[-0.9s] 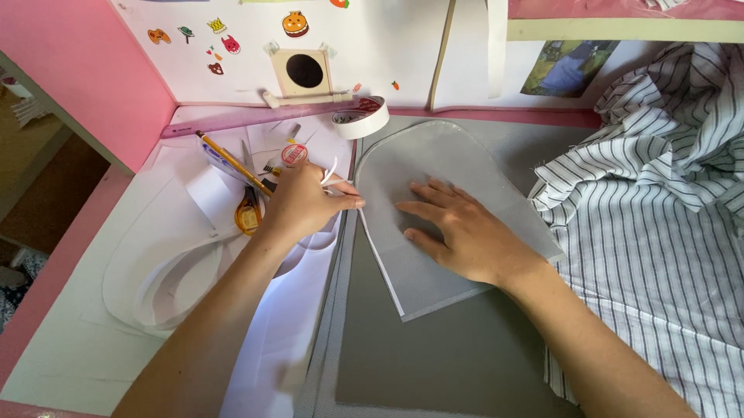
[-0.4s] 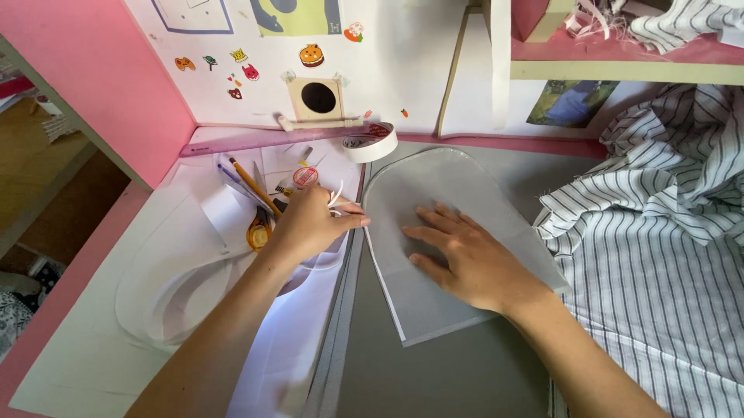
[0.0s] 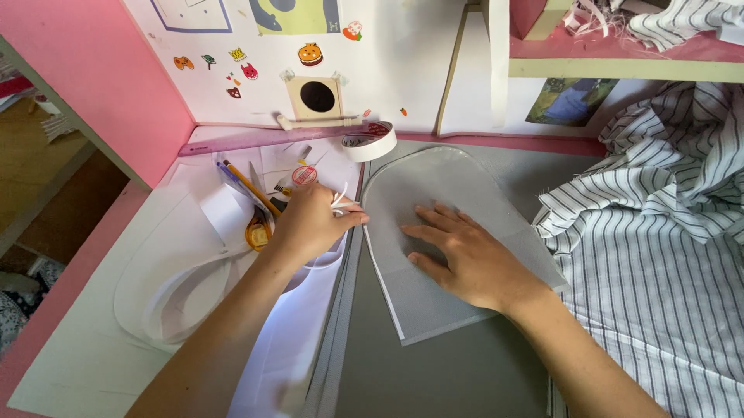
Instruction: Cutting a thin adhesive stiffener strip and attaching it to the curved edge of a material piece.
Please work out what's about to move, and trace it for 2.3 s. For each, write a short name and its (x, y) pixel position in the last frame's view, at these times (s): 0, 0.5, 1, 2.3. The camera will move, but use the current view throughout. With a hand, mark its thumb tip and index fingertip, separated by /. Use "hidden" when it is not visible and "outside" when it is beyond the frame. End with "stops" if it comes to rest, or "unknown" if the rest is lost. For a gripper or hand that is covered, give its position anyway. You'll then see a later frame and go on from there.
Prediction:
bunch of thin white backing strips: (339, 201) (339, 204) (344, 215) (234, 225)
long white tape backing strip: (385, 287) (385, 287) (383, 286) (306, 260)
left hand: (362, 218)/(360, 210) (361, 220)/(362, 213) (353, 221)/(360, 216) (249, 200)/(248, 203)

